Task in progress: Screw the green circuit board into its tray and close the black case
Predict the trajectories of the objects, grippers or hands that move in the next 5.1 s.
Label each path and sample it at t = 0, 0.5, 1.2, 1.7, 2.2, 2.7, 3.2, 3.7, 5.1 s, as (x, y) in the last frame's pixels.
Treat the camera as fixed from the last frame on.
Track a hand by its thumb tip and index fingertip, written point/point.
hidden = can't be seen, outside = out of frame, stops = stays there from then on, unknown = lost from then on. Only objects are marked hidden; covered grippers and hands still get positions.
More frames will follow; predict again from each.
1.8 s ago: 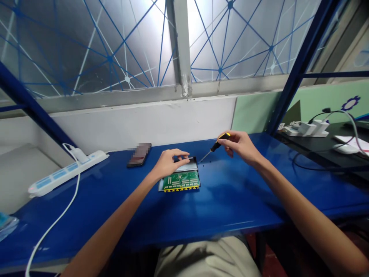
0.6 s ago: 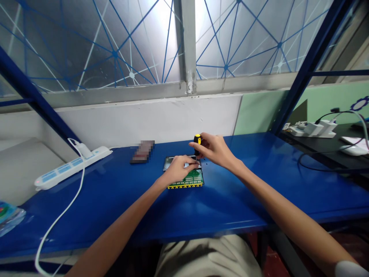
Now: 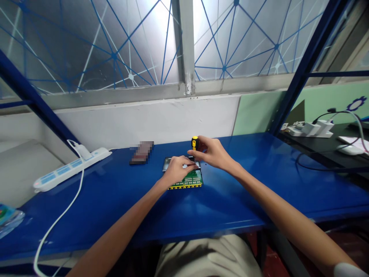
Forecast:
right hand: (189, 152)/(198, 152) (188, 156)/(194, 152) (191, 155)/(193, 151) (190, 154)/(193, 152) (190, 155)/(192, 153) (189, 152)/(191, 153) (188, 154)/(191, 153) (189, 153)/(192, 150) (193, 149)/(197, 147)

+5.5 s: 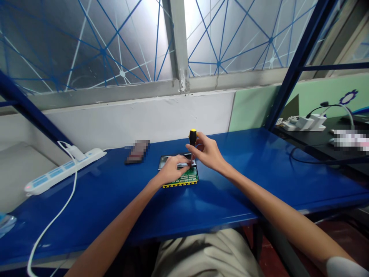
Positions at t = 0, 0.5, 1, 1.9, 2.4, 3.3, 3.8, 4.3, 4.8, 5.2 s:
black and yellow screwdriver: (193, 144) (203, 132) (200, 138) (177, 156) (175, 156) (180, 156) (176, 156) (177, 155) stops
left hand: (189, 167)/(194, 167) (195, 164)/(198, 162) (195, 165)/(196, 161) (182, 177)/(183, 178) (182, 178)/(182, 175) (183, 173)/(185, 173) (181, 172)/(182, 174) (180, 172)/(182, 173) (184, 174)/(184, 173) (183, 173)/(184, 172)
right hand: (187, 147)/(192, 145) (197, 133)/(200, 128) (194, 139)/(198, 137) (172, 163)/(180, 159) (172, 163)/(179, 164) (175, 165)/(176, 163) (171, 166)/(178, 163) (173, 166)/(176, 162) (174, 165)/(175, 160) (174, 163)/(175, 160)

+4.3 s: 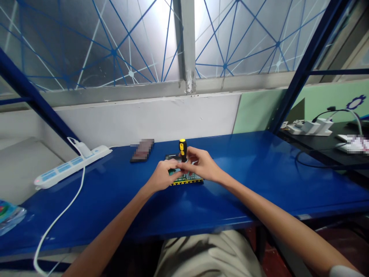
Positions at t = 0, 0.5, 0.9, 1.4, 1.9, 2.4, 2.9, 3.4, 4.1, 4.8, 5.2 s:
black and yellow screwdriver: (183, 154) (186, 154) (186, 154) (188, 154) (188, 154) (187, 154) (192, 148) (220, 126) (176, 145) (173, 149) (173, 150)
left hand: (185, 171)/(187, 172) (188, 173)/(189, 172) (188, 172)/(189, 172) (188, 174)/(189, 172) (187, 173)/(191, 174) (188, 173)/(188, 172) (187, 172)/(187, 173) (210, 163)/(214, 164) (174, 165)/(177, 163) stops
right hand: (179, 165)/(182, 161) (180, 163)/(180, 159) (180, 161)/(181, 159) (181, 161)/(182, 159) (182, 160)/(184, 160) (181, 162)/(183, 158) (186, 152)/(188, 151) (213, 127)/(215, 127) (170, 147)/(177, 151) (167, 153)/(174, 156) (168, 154)/(174, 156)

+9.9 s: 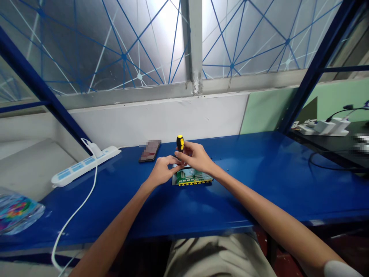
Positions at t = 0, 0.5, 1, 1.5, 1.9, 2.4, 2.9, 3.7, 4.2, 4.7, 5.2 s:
black and yellow screwdriver: (180, 149) (183, 147) (183, 148) (205, 131) (241, 151) (237, 160) (232, 166) (232, 166) hidden hidden hidden
green circuit board with yellow ports: (194, 177) (194, 177) (194, 177) (194, 177) (194, 177) (194, 177) (193, 175) (191, 152) (193, 151) stops
left hand: (183, 166)/(185, 167) (180, 170)/(184, 167) (179, 170)/(184, 167) (189, 166)/(191, 164) (222, 163)/(226, 163) (203, 168)/(203, 165) (190, 189)/(188, 171) (186, 161)/(185, 147) (186, 162)/(180, 144) (185, 161)/(178, 143) (182, 151)/(181, 167)
right hand: (176, 154)/(177, 153) (178, 150)/(180, 151) (177, 151)/(179, 152) (195, 133)/(202, 139) (231, 148)/(242, 154) (226, 156)/(236, 161) (225, 149)/(231, 151) (204, 160)/(202, 145) (205, 157)/(206, 142) (206, 156)/(207, 140) (210, 146)/(209, 153)

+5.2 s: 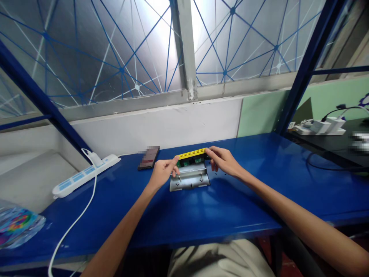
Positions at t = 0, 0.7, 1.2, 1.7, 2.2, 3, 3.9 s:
green circuit board with yellow ports: (191, 157) (190, 161) (190, 159) (190, 159) (192, 178) stops
left hand: (179, 157)/(180, 173) (178, 157)/(173, 174) (178, 156)/(175, 171) (180, 159)/(181, 165) (181, 193)/(182, 173) (182, 196)/(183, 175) (187, 190)/(187, 175)
right hand: (206, 151)/(206, 158) (203, 157)/(201, 160) (204, 156)/(205, 154) (203, 154)/(208, 155) (204, 187)/(203, 170) (204, 189)/(203, 171) (217, 163)/(224, 158)

